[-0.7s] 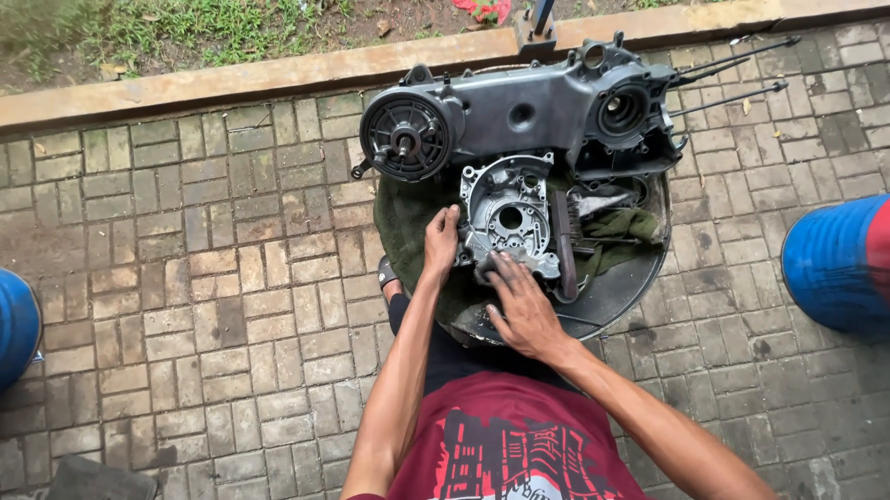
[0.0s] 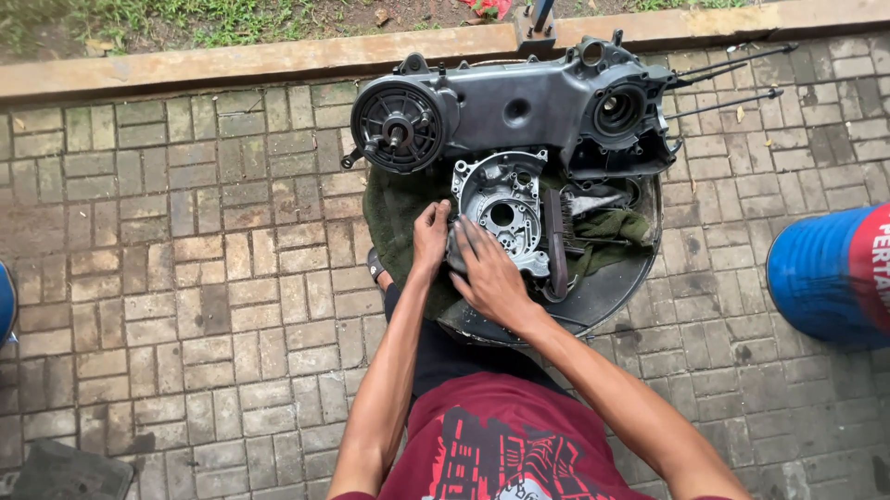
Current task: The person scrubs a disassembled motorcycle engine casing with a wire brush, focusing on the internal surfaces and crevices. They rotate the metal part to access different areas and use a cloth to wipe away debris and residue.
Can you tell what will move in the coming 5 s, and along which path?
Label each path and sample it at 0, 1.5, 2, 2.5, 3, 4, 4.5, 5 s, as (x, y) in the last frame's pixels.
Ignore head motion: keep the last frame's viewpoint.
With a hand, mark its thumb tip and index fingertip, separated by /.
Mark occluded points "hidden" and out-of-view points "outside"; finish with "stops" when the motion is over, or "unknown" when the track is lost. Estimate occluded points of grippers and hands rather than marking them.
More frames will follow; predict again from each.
gray scrubbing cloth: (459, 251) (560, 275) (511, 317) (511, 347) (506, 292) (489, 264) (482, 257) (488, 264)
left hand: (446, 202)/(450, 219) (438, 204)/(436, 214) (494, 324)/(493, 323) (482, 297)/(482, 308) (488, 286)/(489, 291) (457, 254)/(446, 233) stops
right hand: (449, 275)/(453, 226) (551, 262)/(550, 260) (518, 330)/(532, 324) (541, 350)/(522, 322) (501, 277)/(495, 280) (495, 276)/(479, 263) (485, 268)/(471, 253) (495, 280)/(478, 260)

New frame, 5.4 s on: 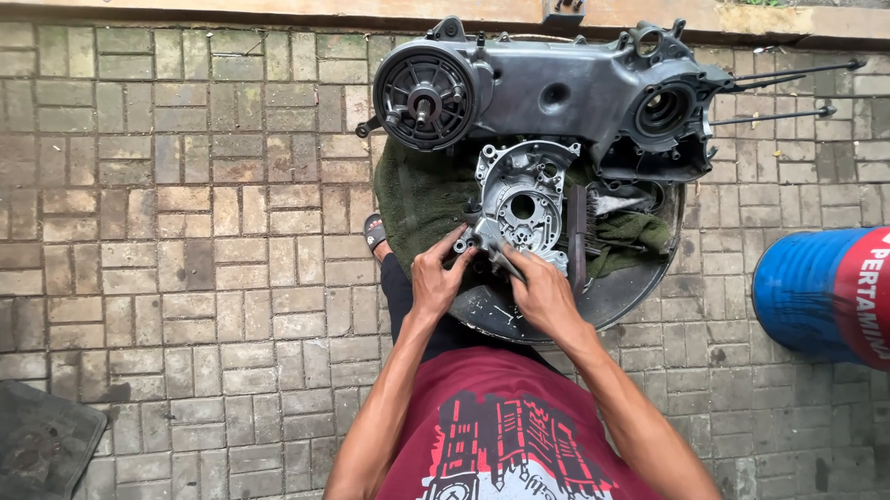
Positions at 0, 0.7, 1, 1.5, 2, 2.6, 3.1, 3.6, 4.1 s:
gray scrubbing cloth: (505, 261) (500, 256) (500, 270) (489, 245) (490, 256) (491, 243) (481, 249) (496, 274) (489, 241)
right hand: (511, 273)/(496, 249) (508, 275)/(498, 251) (509, 284)/(495, 259) (498, 271)/(483, 240) (500, 287)/(487, 255) (493, 268)/(487, 230) (484, 282)/(475, 242) (489, 298)/(494, 272) (478, 276)/(485, 238)

